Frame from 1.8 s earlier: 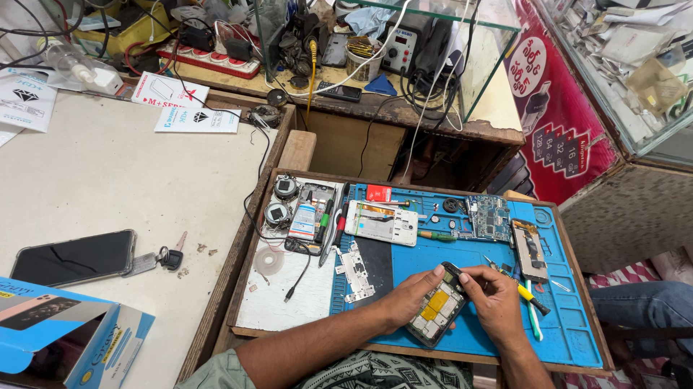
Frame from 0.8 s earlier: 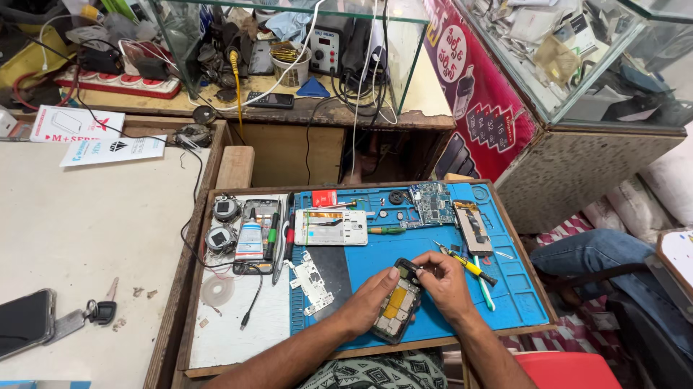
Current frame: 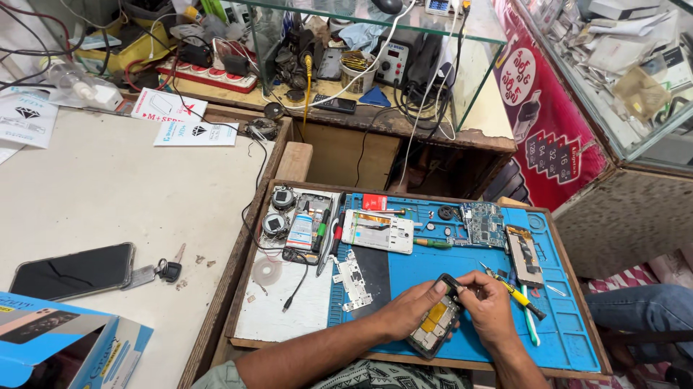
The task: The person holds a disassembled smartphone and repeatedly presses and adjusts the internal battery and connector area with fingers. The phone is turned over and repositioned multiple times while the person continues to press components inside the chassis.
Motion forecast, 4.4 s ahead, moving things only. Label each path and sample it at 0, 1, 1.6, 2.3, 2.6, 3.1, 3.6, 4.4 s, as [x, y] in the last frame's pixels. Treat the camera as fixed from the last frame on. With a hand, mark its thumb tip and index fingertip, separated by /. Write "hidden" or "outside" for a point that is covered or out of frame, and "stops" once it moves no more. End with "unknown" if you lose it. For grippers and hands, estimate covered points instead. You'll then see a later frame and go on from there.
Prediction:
left hand: [441, 282]/[459, 293] [431, 271]/[455, 298] [430, 270]/[454, 298] [431, 272]/[453, 299] [430, 271]/[454, 299] [432, 272]/[455, 298] [431, 272]/[453, 299] [438, 281]/[452, 296]

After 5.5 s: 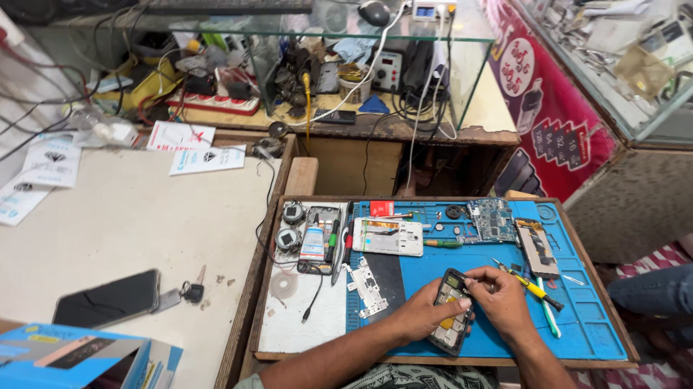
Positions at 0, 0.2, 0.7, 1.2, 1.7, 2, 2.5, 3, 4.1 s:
disassembled black smartphone with yellow tape: [452, 312] [475, 326] [462, 311] [468, 312] [476, 318] [477, 319] [459, 315] [461, 308] [453, 296]
left hand: [464, 303]/[464, 296] [489, 322]/[481, 303] [471, 322]/[472, 288] [459, 298]/[468, 273] [467, 333]/[469, 280] [470, 334]/[477, 284] [443, 330]/[452, 284] [443, 324]/[458, 279] [441, 315]/[457, 271]
right hand: [468, 283]/[465, 280] [491, 297]/[491, 293] [473, 282]/[472, 279] [481, 278]/[477, 275] [471, 291]/[470, 281] [470, 291]/[472, 281] [484, 275]/[483, 261] [463, 283]/[463, 277] [443, 298]/[445, 292]

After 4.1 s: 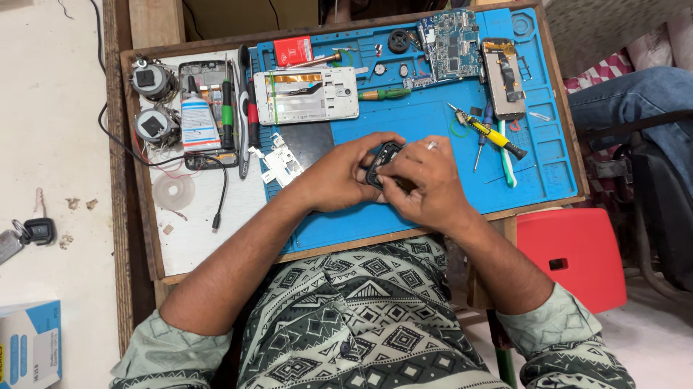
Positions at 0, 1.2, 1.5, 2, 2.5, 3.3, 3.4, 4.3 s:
disassembled black smartphone with yellow tape: [396, 176] [397, 180] [395, 181] [403, 181] [399, 180] [407, 188] [403, 192] [376, 198]
left hand: [382, 200]/[402, 142] [384, 202]/[399, 142] [384, 203]/[402, 146] [380, 200]/[399, 140] [379, 199]/[399, 142] [380, 212]/[402, 155] [380, 213]/[398, 156] [373, 133]/[415, 168]
right hand: [385, 181]/[387, 175] [391, 167]/[394, 160] [392, 166]/[392, 156] [401, 154]/[403, 146] [386, 205]/[383, 193] [422, 164]/[424, 163] [433, 153]/[437, 153] [437, 147]/[427, 148]

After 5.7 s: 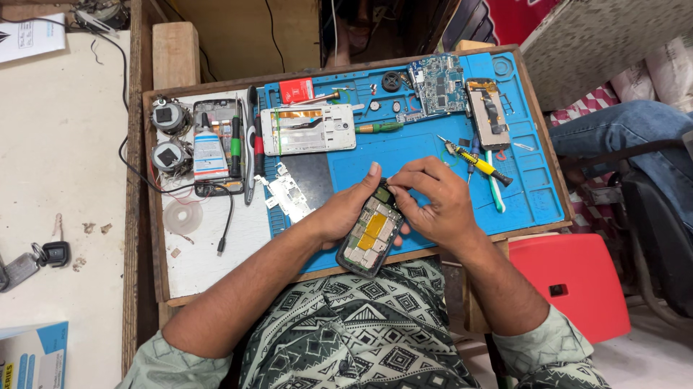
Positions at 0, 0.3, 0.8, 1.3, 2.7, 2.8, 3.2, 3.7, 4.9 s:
right hand: [393, 189]/[394, 180] [414, 174]/[414, 171] [429, 165]/[427, 167] [397, 188]/[396, 183] [402, 192]/[399, 181] [400, 193]/[399, 183] [401, 189]/[398, 181] [390, 193]/[393, 182] [398, 190]/[396, 180]

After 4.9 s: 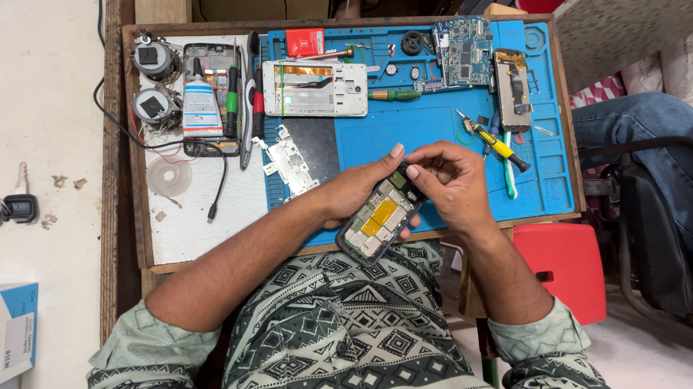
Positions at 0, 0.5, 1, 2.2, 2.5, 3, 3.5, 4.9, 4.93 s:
disassembled black smartphone with yellow tape: [380, 216] [380, 217] [382, 216] [383, 215] [375, 199] [379, 195] [382, 206] [398, 191] [397, 192]
left hand: [397, 146]/[419, 190] [397, 148]/[418, 190] [395, 148]/[419, 196] [392, 145]/[435, 194] [373, 128]/[426, 172] [359, 120]/[428, 163] [394, 157]/[429, 153] [402, 224]/[411, 161] [401, 225]/[411, 160]
right hand: [411, 170]/[410, 159] [408, 169]/[409, 162] [419, 165]/[413, 163] [459, 149]/[456, 142] [473, 162]/[466, 148] [438, 168]/[434, 157] [433, 172]/[434, 161] [392, 175]/[394, 166] [391, 176]/[393, 167]

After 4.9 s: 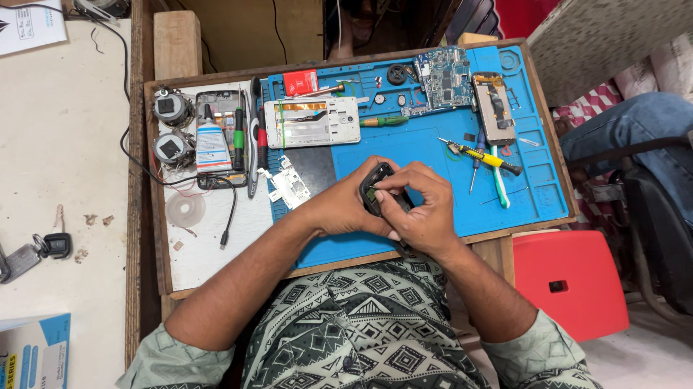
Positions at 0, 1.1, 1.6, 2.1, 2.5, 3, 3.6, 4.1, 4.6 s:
disassembled black smartphone with yellow tape: [389, 207] [389, 209] [387, 207] [388, 209] [390, 209] [387, 207] [390, 210] [388, 174] [393, 199]
left hand: [395, 237]/[401, 178] [394, 244]/[404, 175] [391, 242]/[403, 177] [394, 243]/[403, 173] [394, 244]/[403, 174] [392, 241]/[403, 176] [397, 243]/[408, 173] [393, 200]/[379, 139] [356, 147]/[414, 176]
right hand: [381, 193]/[382, 185] [393, 179]/[396, 176] [375, 200]/[380, 197] [390, 176]/[397, 177] [395, 175]/[400, 173] [375, 202]/[379, 197] [397, 172]/[405, 171] [433, 152]/[431, 154] [429, 162]/[431, 159]

